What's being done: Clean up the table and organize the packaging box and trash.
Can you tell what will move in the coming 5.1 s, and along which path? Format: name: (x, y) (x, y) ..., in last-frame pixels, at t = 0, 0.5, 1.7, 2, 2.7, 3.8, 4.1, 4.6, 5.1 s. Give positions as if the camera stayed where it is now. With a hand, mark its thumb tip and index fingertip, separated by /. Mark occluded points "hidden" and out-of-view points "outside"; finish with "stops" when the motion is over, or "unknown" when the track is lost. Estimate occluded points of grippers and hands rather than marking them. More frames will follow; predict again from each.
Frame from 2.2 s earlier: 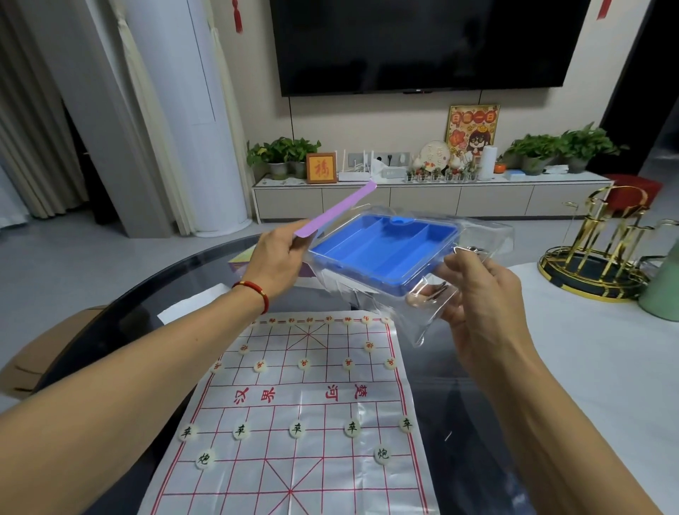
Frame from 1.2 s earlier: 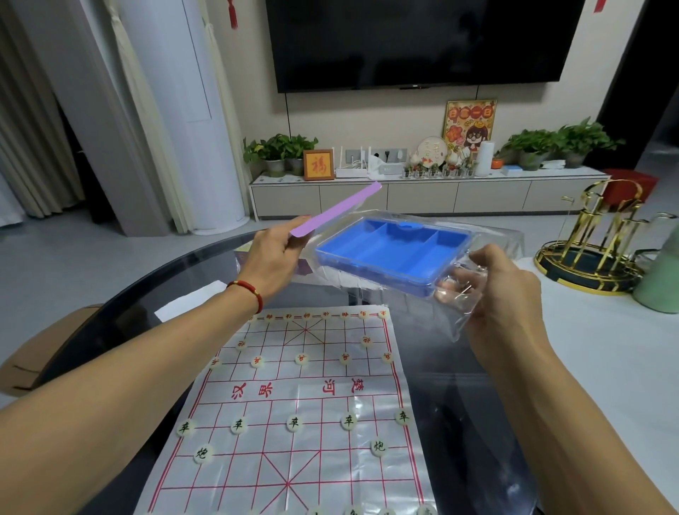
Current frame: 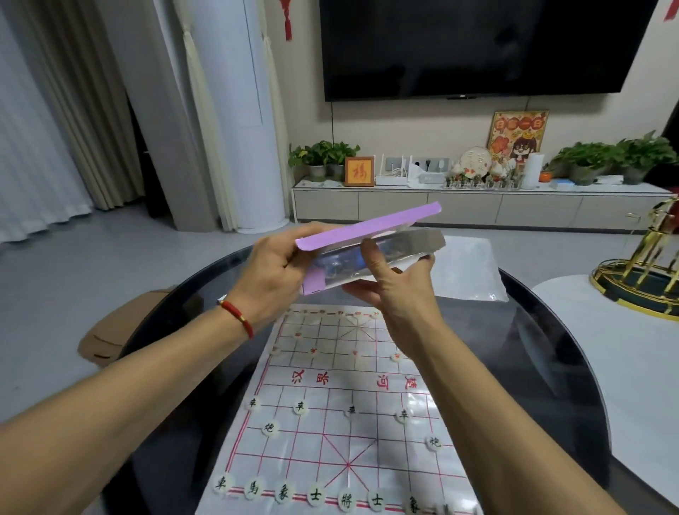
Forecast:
purple chess packaging box: (366, 246) (213, 253) (92, 333) (92, 339) (93, 337) (114, 334) (110, 332) (115, 325) (122, 328)
blue case in clear plastic tray: (355, 260) (213, 274) (90, 322) (89, 325) hidden hidden hidden hidden hidden
left hand: (319, 241)/(345, 230) (138, 236)/(165, 225) outside/(11, 321) outside/(17, 317) outside/(31, 324) (30, 368)/(55, 332) (24, 354)/(40, 317) (48, 347)/(52, 315) (51, 351)/(54, 323)
right hand: (358, 240)/(402, 228) (224, 262)/(273, 250) (176, 283)/(173, 267) (172, 287)/(177, 238) (171, 325)/(167, 266) (180, 310)/(177, 272) (202, 298)/(181, 258) (182, 278)/(180, 246) (202, 277)/(201, 247)

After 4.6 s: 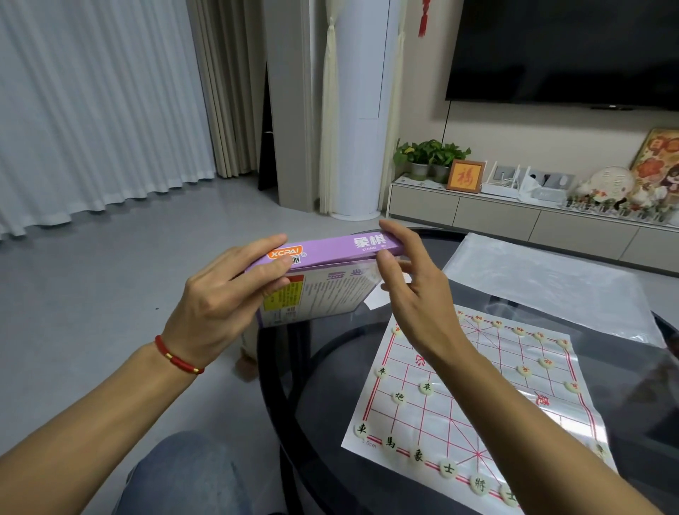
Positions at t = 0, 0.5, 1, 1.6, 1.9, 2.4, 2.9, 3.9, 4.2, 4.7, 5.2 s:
purple chess packaging box: (327, 274) (328, 277) (321, 310) (293, 296) (289, 284) (291, 280) (286, 272) (321, 282) (338, 284) stops
white paper tissue: (379, 297) (379, 297) (379, 297) (379, 297) (379, 297) (379, 297) (379, 297) (441, 256) (491, 262) (505, 274) (367, 280)
left hand: (281, 279)/(286, 255) (284, 282)/(287, 261) (277, 328)/(281, 316) (245, 310)/(258, 298) (251, 283)/(241, 271) (229, 297)/(239, 282) (244, 286)/(239, 283) (279, 282)/(274, 278) (299, 285)/(288, 275) (322, 298)/(307, 271) (319, 318)/(319, 289)
right hand: (384, 248)/(383, 220) (391, 250)/(391, 224) (382, 278)/(378, 286) (344, 301)/(343, 281) (322, 306)/(331, 278) (332, 311)/(331, 275) (333, 284)/(343, 264) (469, 248)/(474, 247) (510, 252)/(515, 251) (525, 256)/(523, 255) (351, 327)/(373, 303)

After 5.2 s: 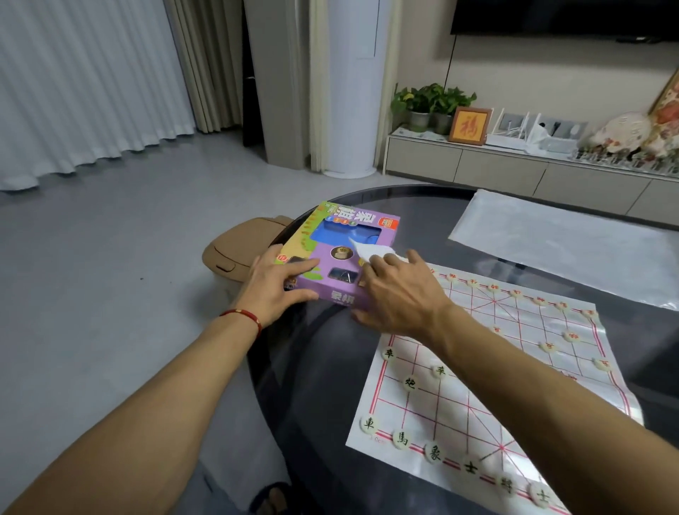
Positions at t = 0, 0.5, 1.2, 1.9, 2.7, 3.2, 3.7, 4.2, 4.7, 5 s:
purple chess packaging box: (337, 252) (338, 251) (331, 250) (324, 247) (326, 250) (329, 244) stops
white paper tissue: (371, 252) (367, 250) (361, 248) (356, 245) (395, 247) (522, 237) (596, 286) (631, 276) (654, 226) (623, 275)
white plastic mailer bag: (568, 246) (568, 246) (568, 246) (568, 246) (568, 246) (568, 246) (577, 238) (586, 239) (637, 175) (634, 189)
left hand: (314, 294)/(314, 260) (284, 290)/(289, 265) (276, 284)/(289, 264) (270, 279)/(276, 253) (267, 291)/(271, 257) (442, 258)/(463, 241) (505, 235)/(492, 221) (509, 236)/(498, 222) (623, 201)/(610, 205) (615, 180)/(624, 207)
right hand: (351, 304)/(375, 275) (347, 294)/(361, 271) (337, 289)/(355, 258) (337, 283)/(350, 244) (404, 229)/(398, 218) (554, 234)/(555, 209) (651, 286)/(669, 268) outside outside (633, 211)/(609, 221)

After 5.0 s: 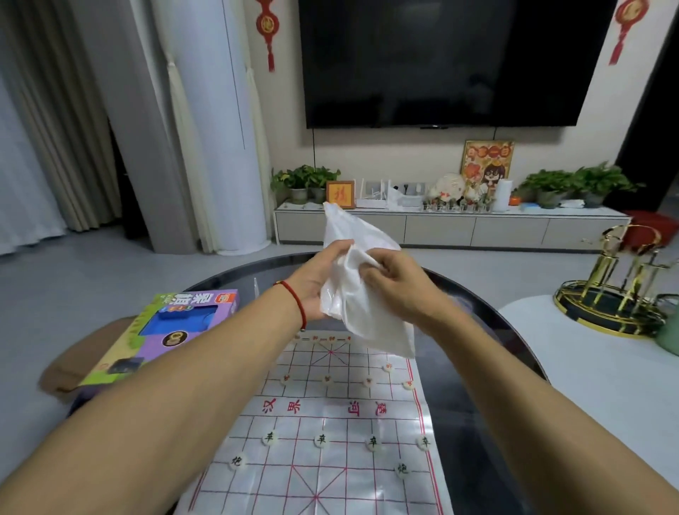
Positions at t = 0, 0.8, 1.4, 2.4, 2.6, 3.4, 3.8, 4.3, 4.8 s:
white paper tissue: (380, 313) (206, 372) (81, 424) outside outside outside outside outside outside
white plastic mailer bag: (350, 255) outside outside outside outside outside outside outside outside
left hand: (359, 245)/(373, 262) (5, 306)/(44, 312) outside outside outside outside outside outside outside
right hand: (366, 267)/(355, 277) (121, 306)/(167, 328) outside outside outside outside outside outside outside

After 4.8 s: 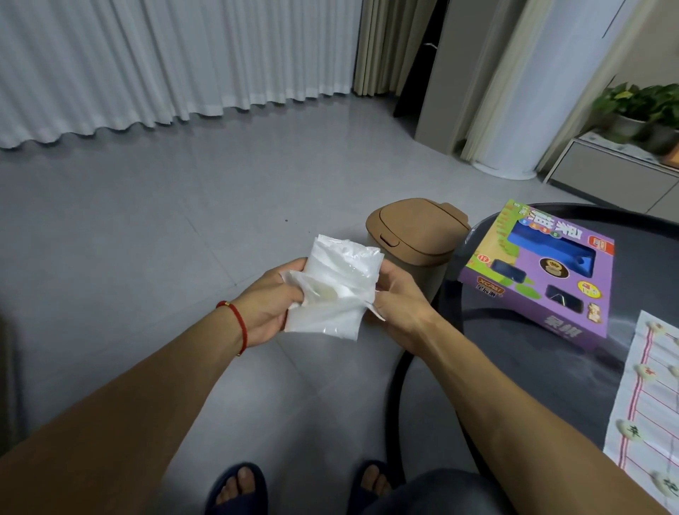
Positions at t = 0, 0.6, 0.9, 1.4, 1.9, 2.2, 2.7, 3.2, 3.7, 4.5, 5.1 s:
white paper tissue: (327, 308) (332, 273) hidden hidden hidden hidden hidden hidden hidden hidden hidden
white plastic mailer bag: (339, 278) (335, 266) (342, 255) (335, 257) (368, 235) (410, 220) (453, 234) (447, 242) (438, 239) hidden hidden
brown trash can lid: (420, 226) (420, 226) (420, 226) (421, 221) (441, 197) (441, 192) (443, 194) (441, 194) (416, 200) (422, 221) (424, 221)
left hand: (305, 305)/(332, 275) (320, 268)/(329, 257) (328, 246)/(343, 245) (336, 265)/(323, 255) (368, 241)/(349, 221) (410, 226)/(393, 210) (441, 243)/(442, 225) (442, 244)/(429, 245) (424, 249)/(423, 241) (340, 276)/(350, 263) (332, 266)/(343, 253)
right hand: (343, 301)/(343, 266) (346, 274)/(344, 261) (364, 257)/(356, 235) (382, 259)/(387, 252) (452, 176)/(452, 160) (460, 185)/(456, 179) (460, 186)/(453, 179) (454, 189)/(447, 183) (432, 215)/(427, 207) (410, 261)/(412, 249) (392, 265)/(411, 238)

